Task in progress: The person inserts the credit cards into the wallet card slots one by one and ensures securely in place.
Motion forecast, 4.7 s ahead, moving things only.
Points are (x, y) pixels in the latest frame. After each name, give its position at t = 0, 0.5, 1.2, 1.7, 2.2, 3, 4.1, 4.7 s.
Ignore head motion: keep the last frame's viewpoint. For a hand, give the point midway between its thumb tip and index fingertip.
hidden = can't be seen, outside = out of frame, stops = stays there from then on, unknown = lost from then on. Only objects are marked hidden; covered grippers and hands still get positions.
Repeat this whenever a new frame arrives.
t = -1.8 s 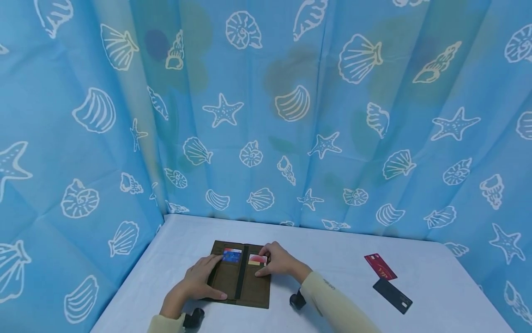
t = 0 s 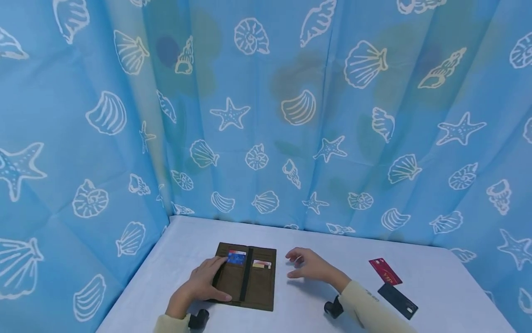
red VIP card: (385, 271) (385, 271) (383, 264) (380, 263) (359, 256) (288, 243) (265, 249) (265, 250)
right hand: (290, 262) (341, 263) (378, 258) (377, 258) (355, 243) (293, 231) (273, 237) (272, 241)

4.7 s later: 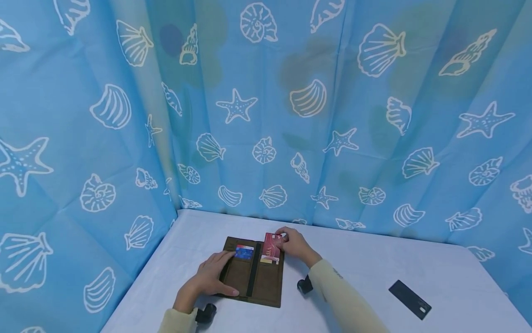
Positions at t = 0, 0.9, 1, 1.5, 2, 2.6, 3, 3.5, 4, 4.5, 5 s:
red VIP card: (272, 245) (271, 251) (271, 252) stops
right hand: (279, 236) (275, 250) (274, 252) (273, 260) (273, 260) (275, 258) (288, 257) (310, 258) (340, 261) (368, 266) (390, 274)

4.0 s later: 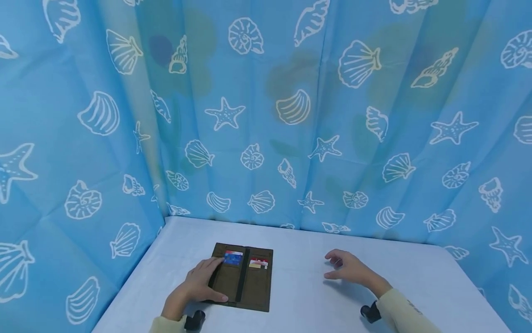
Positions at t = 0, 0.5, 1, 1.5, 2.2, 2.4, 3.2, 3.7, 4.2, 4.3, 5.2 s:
black card: (392, 298) (392, 298) (393, 297) (390, 297) (339, 281) (320, 277) (273, 248) (264, 244) stops
right hand: (326, 263) (354, 267) (374, 274) (379, 285) (333, 264) (316, 260) (281, 234) (273, 233) (270, 234) (269, 233) (269, 238)

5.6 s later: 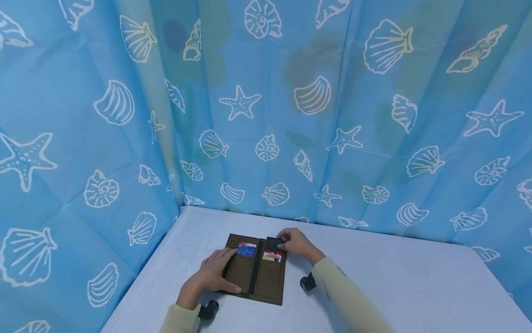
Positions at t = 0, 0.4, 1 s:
right hand: (280, 239) (277, 245) (277, 254)

